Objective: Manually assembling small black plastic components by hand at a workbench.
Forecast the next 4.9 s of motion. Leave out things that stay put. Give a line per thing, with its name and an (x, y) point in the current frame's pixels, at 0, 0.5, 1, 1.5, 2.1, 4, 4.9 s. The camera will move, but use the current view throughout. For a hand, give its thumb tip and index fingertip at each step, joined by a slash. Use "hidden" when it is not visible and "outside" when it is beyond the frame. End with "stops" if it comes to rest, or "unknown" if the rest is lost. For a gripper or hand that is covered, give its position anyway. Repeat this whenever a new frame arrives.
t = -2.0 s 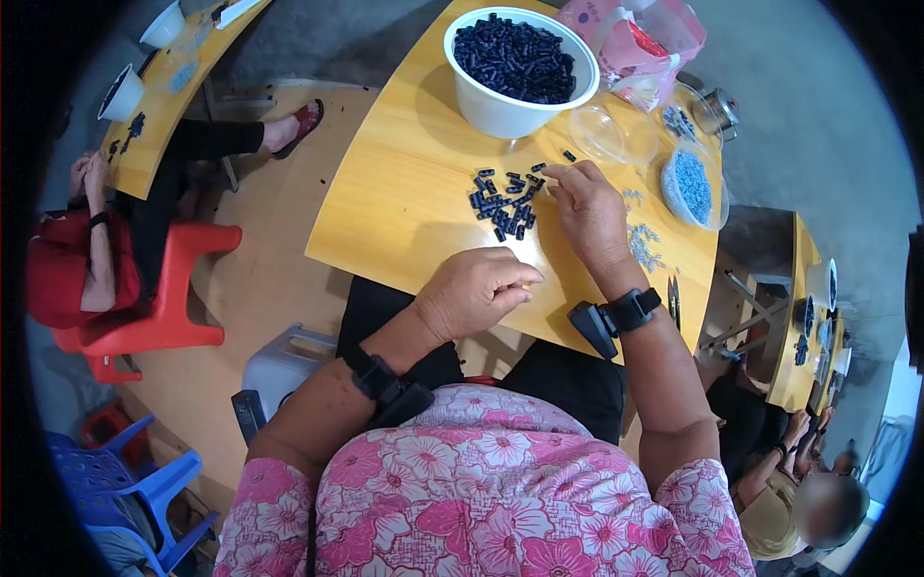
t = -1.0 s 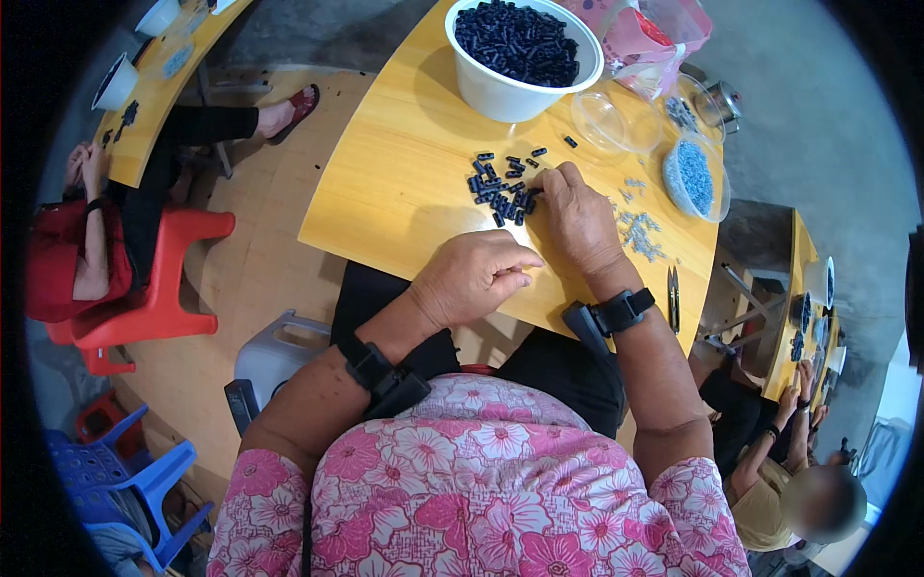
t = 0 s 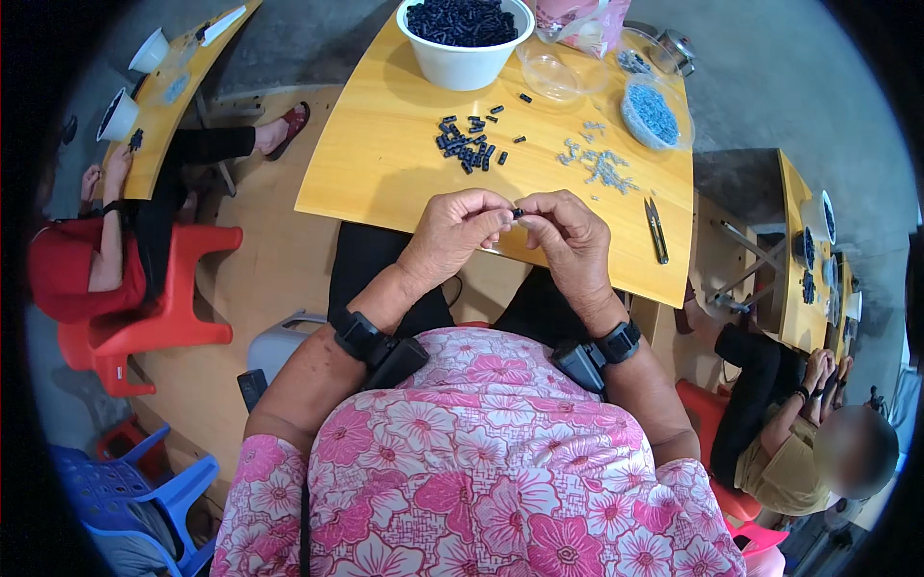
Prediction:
small black plastic insert: (520, 140) (520, 140) (520, 140) (520, 140) (520, 140) (520, 143) (528, 181)
right hand: (525, 222)/(521, 209) (568, 217)/(566, 208) (605, 208)/(601, 207) (599, 208)/(597, 205) (545, 206)/(545, 192) (534, 156)/(530, 149) (520, 202)/(522, 190)

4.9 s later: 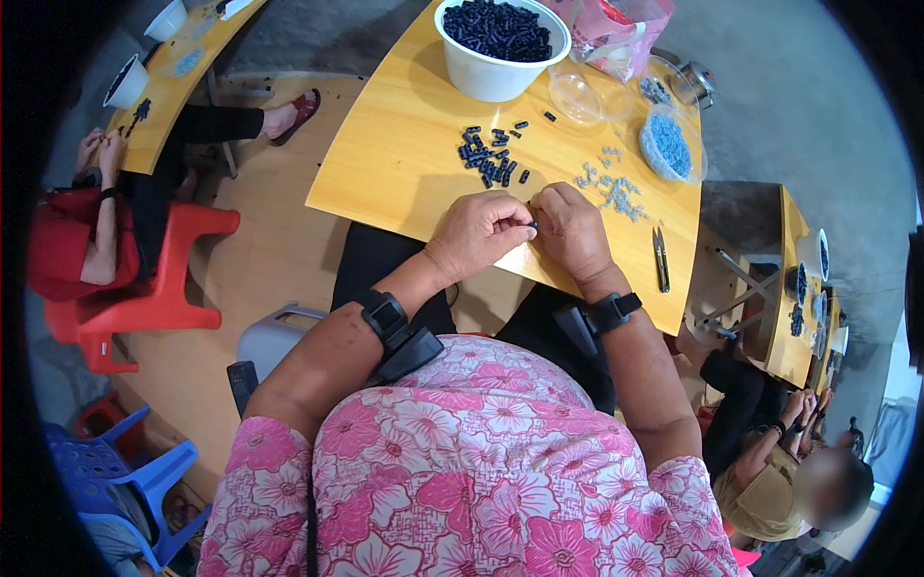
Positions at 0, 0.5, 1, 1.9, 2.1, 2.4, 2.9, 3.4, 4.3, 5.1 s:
small black plastic insert: (545, 199) (547, 220) (543, 223) (541, 221) (541, 220) (541, 221) (540, 219) (540, 218) (535, 213) hidden

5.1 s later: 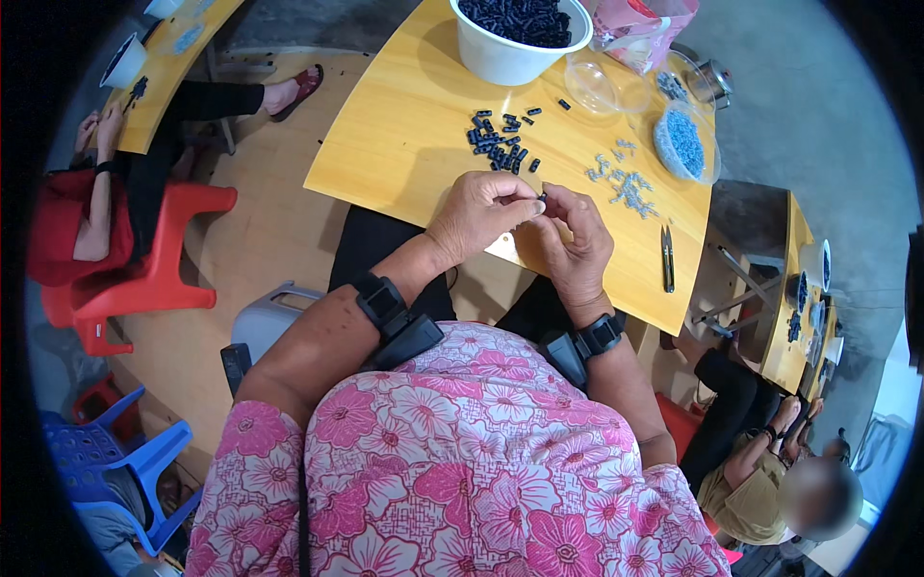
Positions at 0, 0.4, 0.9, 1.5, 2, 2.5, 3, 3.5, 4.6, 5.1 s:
small black plastic shell: (534, 164) (534, 164) (534, 164) (534, 164) (534, 164) (534, 164) (534, 164) (538, 177) (564, 241) (563, 239)
left hand: (535, 208)/(531, 206) (537, 223)/(538, 197) (545, 239)/(545, 200) (541, 231)/(545, 193) (523, 222)/(533, 207) (509, 226)/(508, 221) (512, 230)/(503, 228) (512, 231)/(507, 229) (544, 246)/(548, 238) (544, 242)/(549, 233)
right hand: (536, 219)/(547, 190) (536, 222)/(546, 195) (528, 224)/(534, 200) (534, 221)/(537, 202) (654, 346)/(667, 336) (666, 338)/(671, 330) (562, 195)/(557, 176) (539, 184)/(540, 179) (566, 246)/(567, 229) (560, 246)/(560, 236)

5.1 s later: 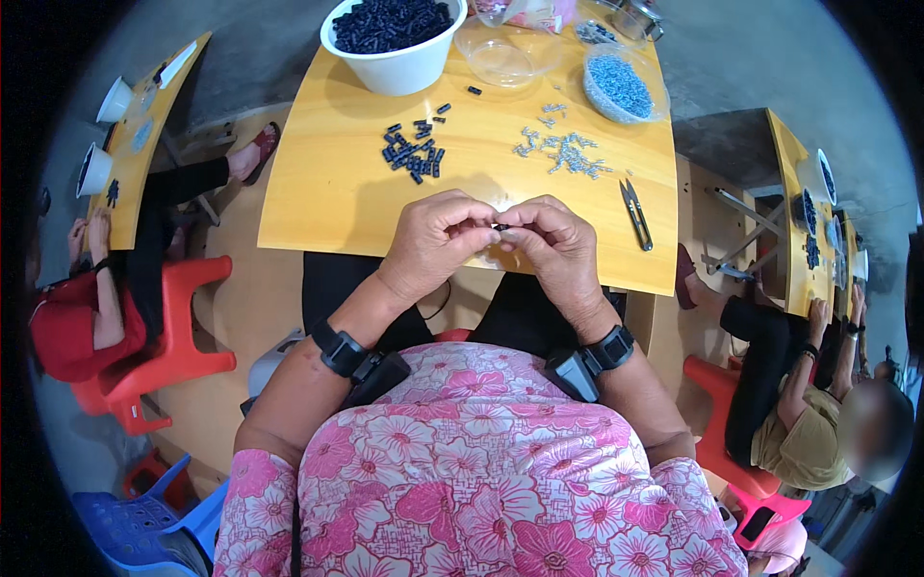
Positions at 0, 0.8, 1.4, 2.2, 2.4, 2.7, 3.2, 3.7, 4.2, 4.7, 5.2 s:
small black plastic shell: (500, 226) (495, 222) (495, 219) (499, 219) (498, 224) (487, 219) (490, 215) (493, 211) (465, 206) (437, 202) (411, 199)
left hand: (488, 235)/(490, 224) (492, 235)/(492, 225) (497, 229)/(495, 222) (499, 227)/(490, 223) (499, 227)/(490, 223) (498, 227)/(497, 219) (500, 228)/(494, 221) (495, 221)/(492, 219) (492, 217)/(488, 218) (483, 218)/(481, 218) (420, 210)/(411, 206)
right hand: (504, 234)/(501, 224) (565, 178)/(566, 183) (538, 198)/(541, 192) (518, 226)/(515, 211) (516, 229)/(511, 216) (517, 222)/(502, 214) (518, 221)/(497, 211) (510, 224)/(509, 198) (500, 225)/(502, 209) (492, 229)/(487, 205) (453, 180)/(448, 169)

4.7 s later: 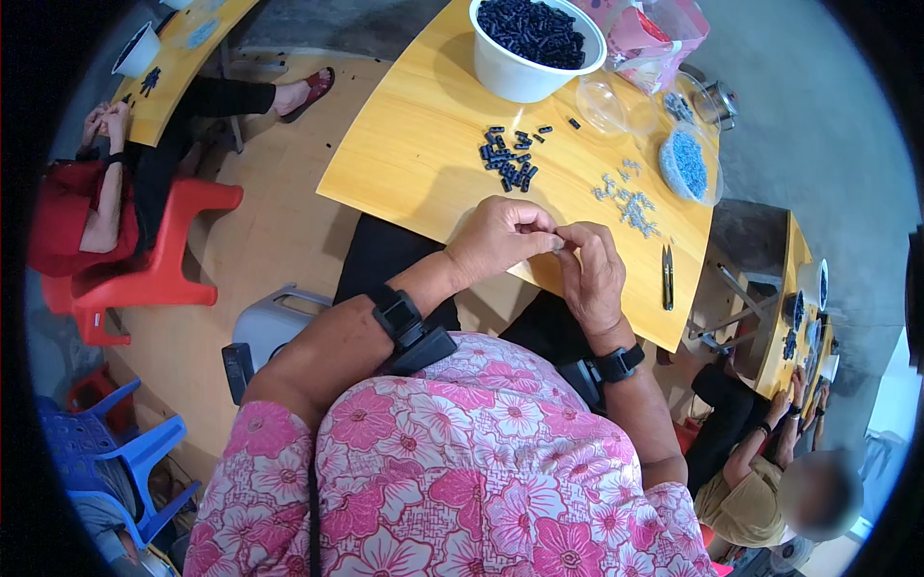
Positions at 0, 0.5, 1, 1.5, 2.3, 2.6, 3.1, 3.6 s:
small black plastic shell: (522, 216) (499, 205) stops
small black plastic insert: hidden hidden hidden hidden (520, 185) (516, 183) (520, 200) (512, 212)
left hand: (548, 241)/(545, 240) (495, 213)/(487, 207) stops
right hand: (554, 253)/(561, 232) (533, 197)/(532, 186) (532, 191)/(533, 182) (527, 188)/(528, 183) (525, 195)/(528, 189) (525, 190)/(527, 190) (529, 205)/(532, 201) (521, 219)/(523, 211)

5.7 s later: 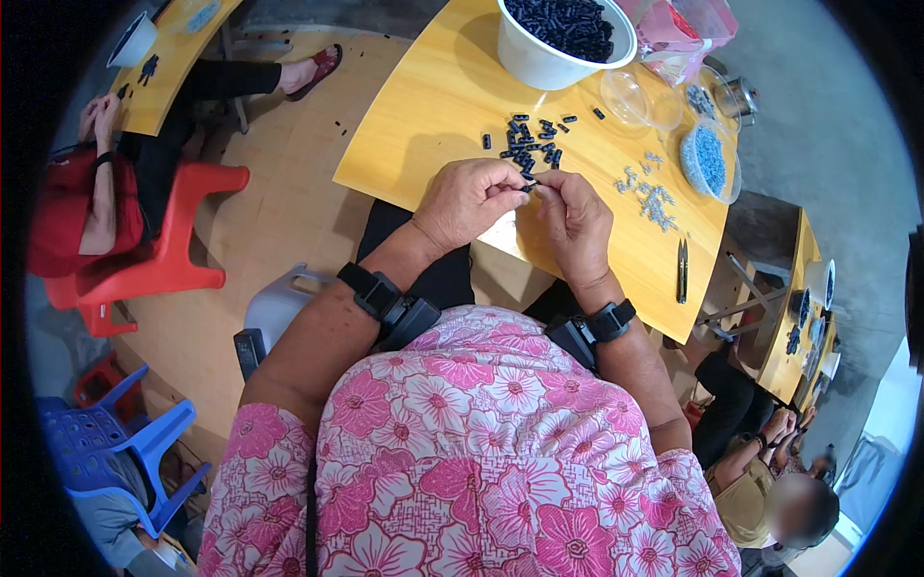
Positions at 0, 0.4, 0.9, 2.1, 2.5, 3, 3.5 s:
right hand: (541, 190)/(542, 183) (536, 194)/(534, 184) (534, 187)/(531, 181) (537, 185)/(537, 180) (533, 194)/(530, 185) (556, 216)/(554, 201) (573, 195)/(572, 189)

